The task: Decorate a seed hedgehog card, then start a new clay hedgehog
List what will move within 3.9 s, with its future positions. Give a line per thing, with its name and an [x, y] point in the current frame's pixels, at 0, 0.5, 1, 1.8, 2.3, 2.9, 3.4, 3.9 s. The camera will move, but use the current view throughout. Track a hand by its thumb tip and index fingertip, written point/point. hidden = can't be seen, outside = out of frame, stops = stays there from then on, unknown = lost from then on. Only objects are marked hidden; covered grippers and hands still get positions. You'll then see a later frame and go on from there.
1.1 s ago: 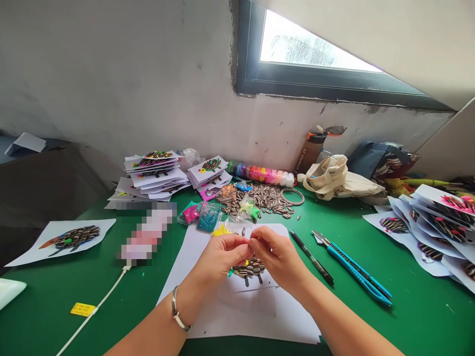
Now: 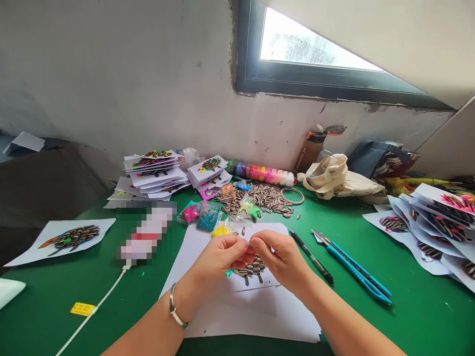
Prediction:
left hand: [254, 240]/[256, 258] [254, 242]/[255, 252] [253, 246]/[252, 254] [243, 233]/[244, 237] [242, 233]/[242, 238] [241, 231]/[239, 241] [242, 232]/[237, 244] [241, 232]/[239, 240]
right hand: [252, 242]/[250, 252] [251, 244]/[247, 249] [253, 246]/[246, 253] [261, 229]/[264, 241] [258, 235]/[257, 242] [259, 238]/[258, 246] [258, 246]/[254, 250] [253, 247]/[249, 256]

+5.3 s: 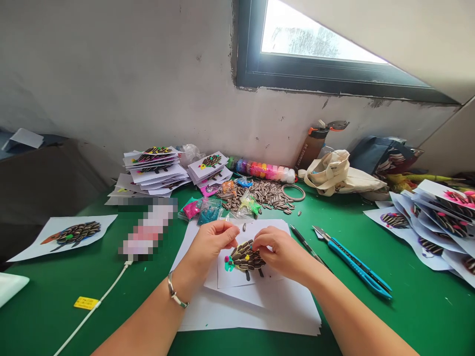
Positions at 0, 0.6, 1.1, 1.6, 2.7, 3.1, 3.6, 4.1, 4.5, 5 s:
right hand: [264, 248]/[253, 256] [265, 247]/[251, 252] [265, 250]/[252, 256] [263, 243]/[250, 242] [267, 241]/[267, 247] [267, 249]/[261, 254] [272, 253]/[263, 258] [272, 254]/[264, 258] [274, 255]/[266, 261] [277, 252]/[269, 258]

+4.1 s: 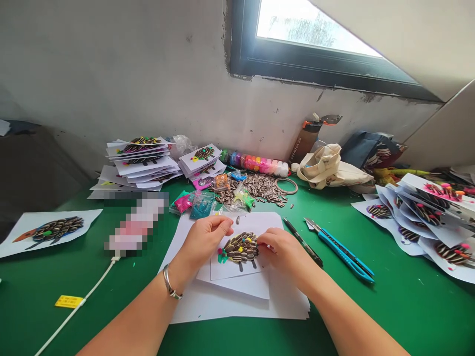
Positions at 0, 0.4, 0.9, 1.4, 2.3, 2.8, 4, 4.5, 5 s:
left hand: [234, 219]/[236, 230] [234, 219]/[236, 228] [233, 220]/[235, 229] [233, 222]/[232, 234] [234, 227]/[232, 242] [233, 228]/[234, 239] [228, 227]/[228, 234] [226, 227]/[226, 231] [223, 236]/[229, 229]
right hand: [264, 246]/[256, 250] [266, 247]/[258, 252] [269, 244]/[261, 250] [267, 248]/[261, 259] [260, 250]/[254, 257] [264, 249]/[258, 253] [264, 241]/[256, 240] [268, 241]/[261, 228] [270, 240]/[258, 231]

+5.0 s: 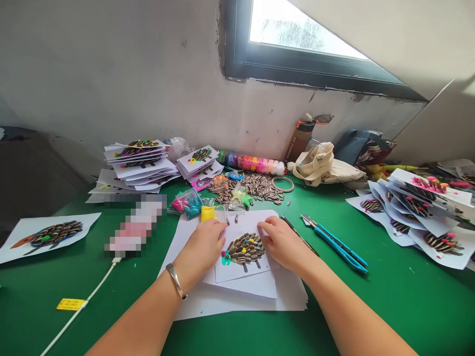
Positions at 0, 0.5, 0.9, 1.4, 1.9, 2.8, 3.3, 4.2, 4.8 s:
seed hedgehog card: [244, 252] [243, 251] [243, 247] [250, 239] [205, 153] [201, 151] [198, 154] stops
small blank white cards: [249, 286] [249, 286] [249, 286] [249, 286] [249, 286] [249, 286] [240, 265] [242, 257] [256, 255]
left hand: [223, 235]/[229, 228] [222, 233]/[230, 229] [226, 227]/[230, 223] [238, 228]/[236, 217] [192, 155]/[190, 149] [203, 155]/[203, 147] [226, 257]/[232, 242] [214, 213]/[217, 206] [245, 276]/[252, 255]
right hand: [268, 236]/[257, 229] [266, 233]/[258, 230] [265, 226]/[264, 230] [270, 212]/[269, 216] [273, 207]/[265, 215] [262, 218]/[257, 229] [244, 278]/[233, 265] [256, 247]/[249, 246] [288, 223]/[284, 211]

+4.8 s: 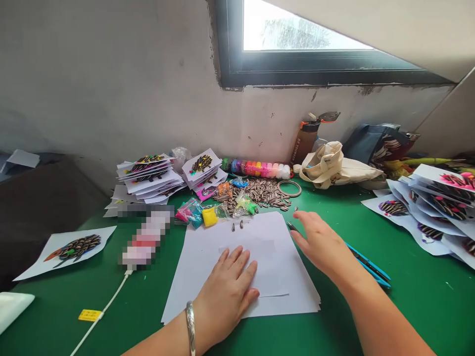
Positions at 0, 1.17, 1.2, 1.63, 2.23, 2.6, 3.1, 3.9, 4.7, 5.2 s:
black pen: [292, 228] [286, 250] [284, 250] [277, 269] [259, 270] [259, 269] [262, 269] [264, 268] [266, 260] [290, 241]
small blank white cards: [258, 270] [255, 270] [255, 271] [253, 277] [247, 278] [244, 274] [244, 274] [244, 274] [244, 269] [249, 268]
left hand: [251, 289]/[258, 267] [253, 306]/[261, 269] [253, 305]/[260, 268] [249, 291]/[259, 265] [250, 286]/[251, 257] [251, 284]/[247, 252] [251, 285]/[246, 250] [252, 287]/[245, 249] [238, 275]/[237, 245] [240, 278]/[241, 251]
right hand: [294, 231]/[290, 218] [262, 233]/[260, 229] [262, 234]/[260, 230] [252, 248]/[246, 241] [252, 257]/[242, 253] [255, 256]/[242, 248] [260, 256]/[247, 246] [264, 256]/[249, 245] [266, 251]/[251, 243] [270, 230]/[264, 219]

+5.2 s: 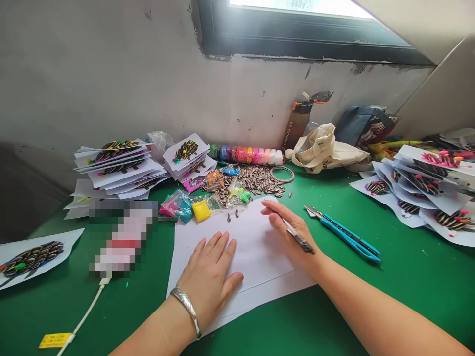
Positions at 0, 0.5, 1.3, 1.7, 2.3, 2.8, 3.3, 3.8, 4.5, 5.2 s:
black pen: [290, 229] [273, 234] [268, 246] [267, 246] [267, 245] [271, 239] [282, 229] [290, 225] [297, 222] [275, 249]
right hand: [270, 219]/[261, 208] [255, 229]/[251, 242] [249, 246]/[247, 255] [249, 248]/[245, 254] [250, 243]/[247, 252] [255, 233]/[256, 244] [268, 225]/[270, 236] [278, 223]/[283, 233] [282, 223]/[285, 235] [259, 251]/[256, 261]

